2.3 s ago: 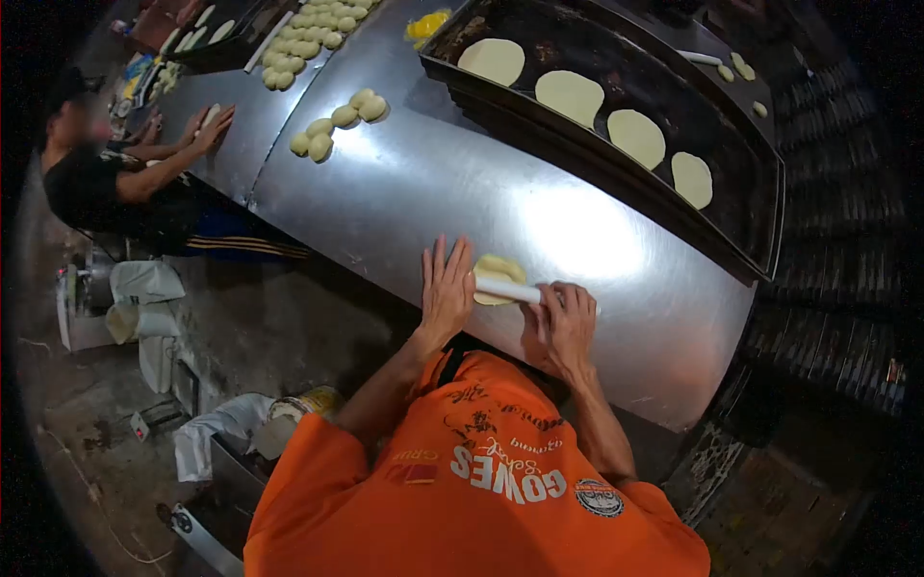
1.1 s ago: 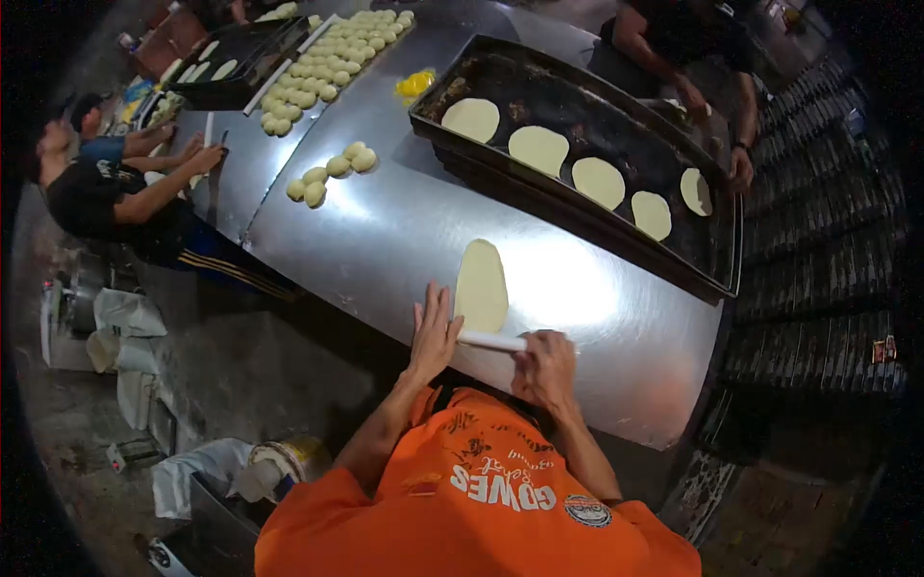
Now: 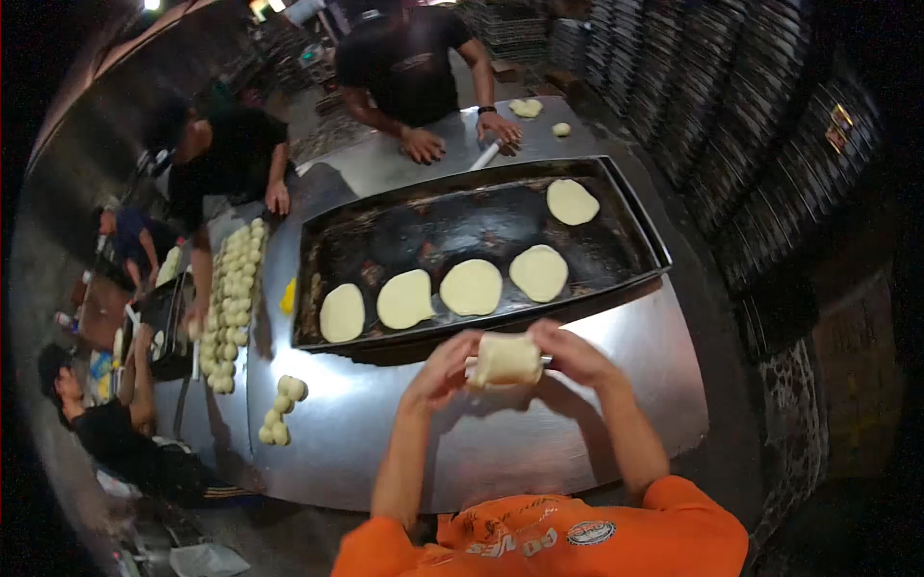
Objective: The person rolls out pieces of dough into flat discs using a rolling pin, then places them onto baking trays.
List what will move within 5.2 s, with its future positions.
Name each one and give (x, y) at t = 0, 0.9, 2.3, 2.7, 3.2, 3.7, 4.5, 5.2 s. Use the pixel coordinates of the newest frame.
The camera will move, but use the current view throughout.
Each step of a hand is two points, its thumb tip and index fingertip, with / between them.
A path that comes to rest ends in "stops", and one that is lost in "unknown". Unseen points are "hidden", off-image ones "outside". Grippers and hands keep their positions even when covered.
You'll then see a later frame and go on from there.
white rolling pin: (494, 368) (494, 368) (494, 368) (484, 416) (478, 473) (447, 394) (495, 424) (520, 365)
pale dough piece: (507, 361) (596, 262) stops
pale dough piece: (266, 434) (266, 434) (449, 461) (447, 462) (450, 468) (444, 445) (446, 448) (443, 454)
left hand: (470, 345)/(488, 339) (437, 393)/(429, 381) (455, 484)/(433, 467) (414, 460)/(398, 448) (438, 480)/(425, 461) (386, 372)/(358, 362) (427, 466)/(413, 449) (404, 441)/(409, 432)
right hand: (534, 335)/(525, 338) (539, 348)/(534, 331) (475, 464)/(465, 447) (515, 423)/(512, 406) (492, 473)/(483, 460) (436, 365)/(440, 361) (521, 436)/(517, 421) (437, 438)/(437, 437)

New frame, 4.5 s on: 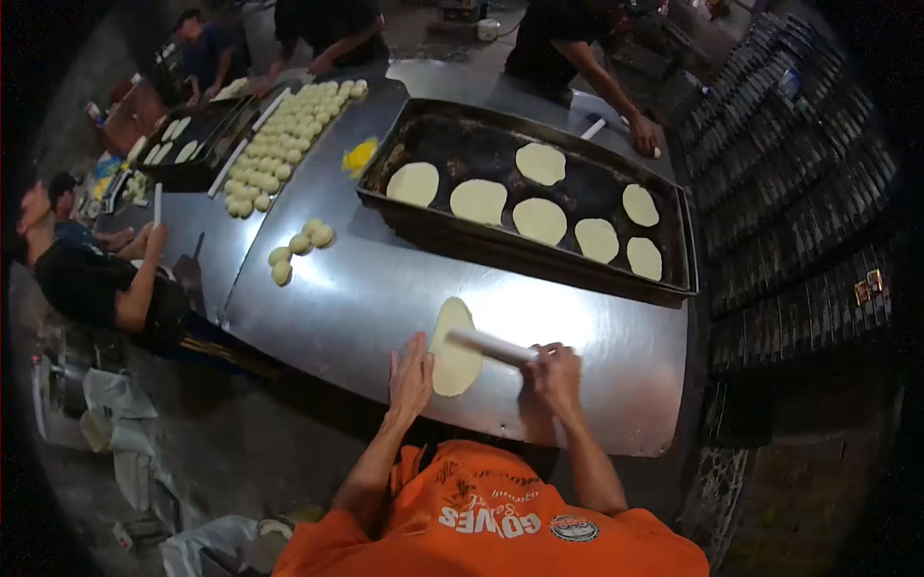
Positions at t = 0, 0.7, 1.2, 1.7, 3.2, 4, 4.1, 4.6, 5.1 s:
white rolling pin: (501, 351) (542, 311) (542, 311) (542, 311) (542, 311) (470, 342) (467, 322) (472, 296) (512, 340)
pale dough piece: (455, 348) (450, 352) (433, 131) stops
pale dough piece: (282, 273) (282, 273) (282, 273) (282, 273) (460, 348) (455, 349) (454, 342) stops
left hand: (429, 356)/(421, 336) (420, 322)/(425, 318) (423, 90)/(423, 123) (357, 167)/(355, 157) (433, 344)/(427, 331) (431, 321)/(421, 301) (428, 291)/(413, 274) (428, 249)/(408, 239) (434, 341)/(422, 320)
right hand: (531, 365)/(534, 349) (460, 328)/(457, 329) (472, 101)/(446, 124) (517, 200)/(516, 189) (512, 349)/(509, 337) (486, 320)/(483, 305) (482, 289)/(481, 278) (485, 302)/(482, 288) (536, 356)/(540, 343)

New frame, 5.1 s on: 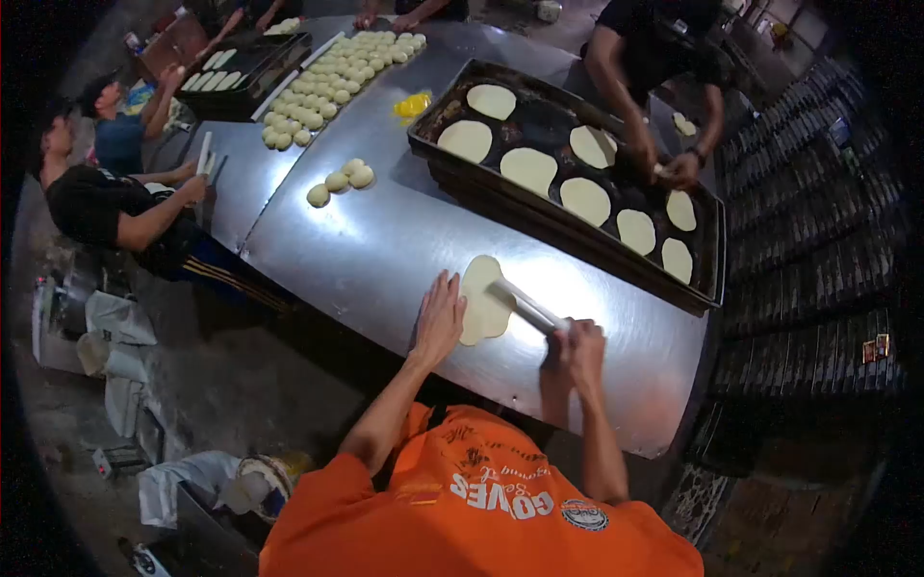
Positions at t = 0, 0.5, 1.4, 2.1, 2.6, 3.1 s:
white rolling pin: (537, 313) (594, 287) (594, 287) (594, 287) (581, 285) (552, 294)
pale dough piece: (482, 300) (484, 307) (543, 111) (545, 87) (545, 87) hidden
pale dough piece: (318, 195) (318, 195) (318, 195) (318, 195) (318, 198) (505, 294)
left hand: (464, 300)/(454, 276) (481, 293)/(477, 288) (544, 100)/(538, 102) (531, 103)/(534, 86) (321, 198)/(303, 204) (502, 297)/(491, 271)
right hand: (561, 333)/(567, 320) (498, 284)/(493, 252) (566, 104)/(563, 110) (605, 142)/(607, 120) (596, 309)/(604, 293) (575, 322)/(580, 308)

